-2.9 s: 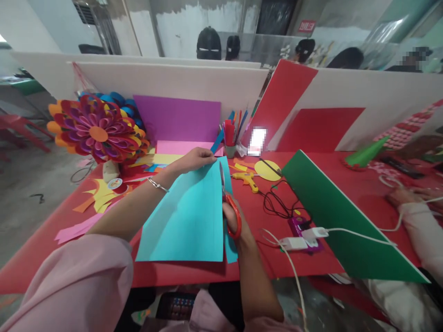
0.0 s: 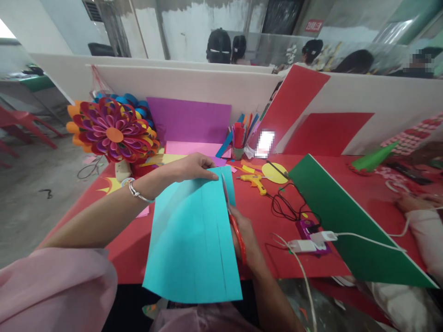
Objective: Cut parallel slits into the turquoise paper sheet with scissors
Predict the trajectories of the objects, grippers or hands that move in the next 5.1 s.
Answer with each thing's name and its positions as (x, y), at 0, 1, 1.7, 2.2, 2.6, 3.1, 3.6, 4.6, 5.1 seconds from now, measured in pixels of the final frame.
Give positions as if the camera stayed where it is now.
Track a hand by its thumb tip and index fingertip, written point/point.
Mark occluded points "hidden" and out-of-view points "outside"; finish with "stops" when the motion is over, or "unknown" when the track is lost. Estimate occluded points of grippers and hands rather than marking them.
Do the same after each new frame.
turquoise paper sheet: (192, 238) (187, 240) (192, 241) (191, 242) (183, 245) stops
red and yellow handled scissors: (231, 217) (228, 217) (226, 211) (225, 206) (219, 206) (217, 207) (218, 208) hidden hidden
left hand: (219, 179)/(212, 177) (218, 183)/(215, 183) (216, 182)/(212, 182) (215, 183)/(210, 183) (208, 184)/(202, 182) stops

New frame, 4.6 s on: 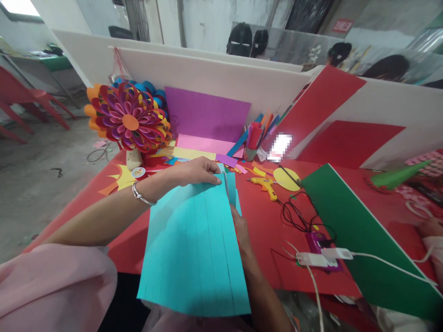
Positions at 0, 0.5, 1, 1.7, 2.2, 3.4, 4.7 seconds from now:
turquoise paper sheet: (192, 247) (192, 245) (187, 238) (188, 217) (196, 197) (208, 184) (182, 168)
red and yellow handled scissors: hidden hidden (228, 214) (229, 206) (238, 201) (251, 190) (243, 190)
left hand: (223, 186)/(215, 184) (223, 185)/(217, 184) (219, 186)/(214, 185) (215, 176)/(215, 171) (207, 238)/(208, 250) (204, 202)/(197, 206) (212, 210)/(209, 224)

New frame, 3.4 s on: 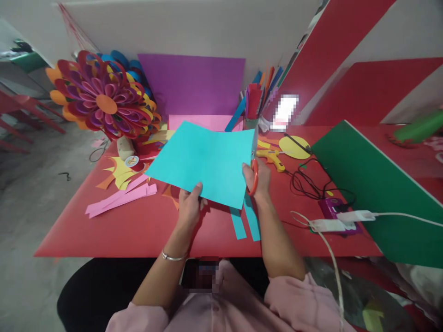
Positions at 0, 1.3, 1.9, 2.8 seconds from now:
turquoise paper sheet: (206, 162) (173, 148) (176, 152) (162, 154)
red and yellow handled scissors: (254, 162) (245, 163) (240, 165) (253, 203)
left hand: (203, 183)/(197, 188) (213, 188)/(212, 204) (213, 188)/(212, 205) (211, 186)/(210, 201)
right hand: (244, 163)/(250, 170) (230, 165)/(234, 160) (227, 169)/(234, 174) (240, 206)/(238, 193)

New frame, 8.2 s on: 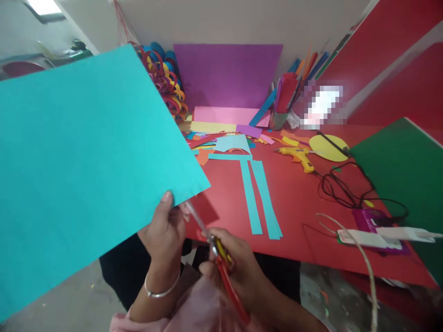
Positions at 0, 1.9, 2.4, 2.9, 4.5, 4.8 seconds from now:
turquoise paper sheet: (87, 166) (132, 159) (133, 159) (137, 161) (145, 160) (149, 160)
red and yellow handled scissors: (216, 249) hidden (255, 246) (252, 242) hidden (250, 234)
left hand: (174, 189)/(168, 194) (227, 202)/(211, 192) (227, 201)/(212, 192) (224, 200)/(210, 194) (225, 195)/(211, 191) (225, 196)/(212, 191)

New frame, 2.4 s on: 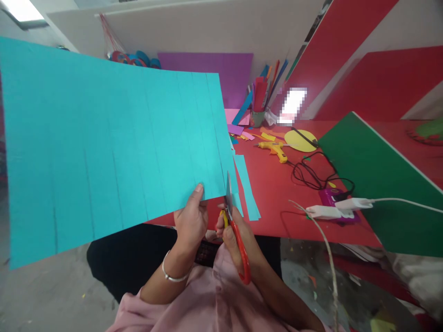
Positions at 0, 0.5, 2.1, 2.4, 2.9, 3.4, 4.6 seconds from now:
turquoise paper sheet: (121, 147) (125, 150) (132, 150) (136, 150) (138, 151) stops

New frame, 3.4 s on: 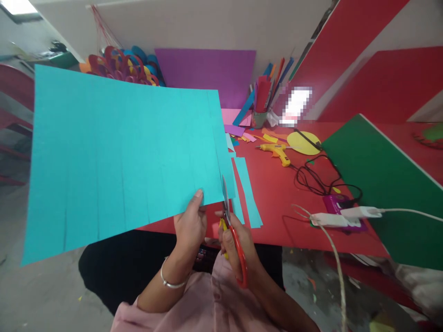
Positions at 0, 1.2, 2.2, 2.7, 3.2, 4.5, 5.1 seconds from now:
turquoise paper sheet: (129, 160) (131, 160) (137, 162) (140, 163) (178, 166) (203, 154) (200, 155)
red and yellow handled scissors: (228, 222) (228, 221) (229, 218) (229, 218) (229, 219) (239, 200) (237, 202)
left hand: (204, 188)/(194, 188) (203, 189)/(197, 189) (206, 192)/(201, 193) (204, 190)/(201, 189) (199, 187)/(199, 187) (211, 176)/(212, 181) (204, 173)/(211, 178)
right hand: (221, 229)/(214, 214) (219, 226)/(214, 216) (220, 222)/(215, 219) (220, 223)/(223, 203) (220, 221)/(225, 196) (229, 199)/(225, 196) (228, 202)/(224, 198)

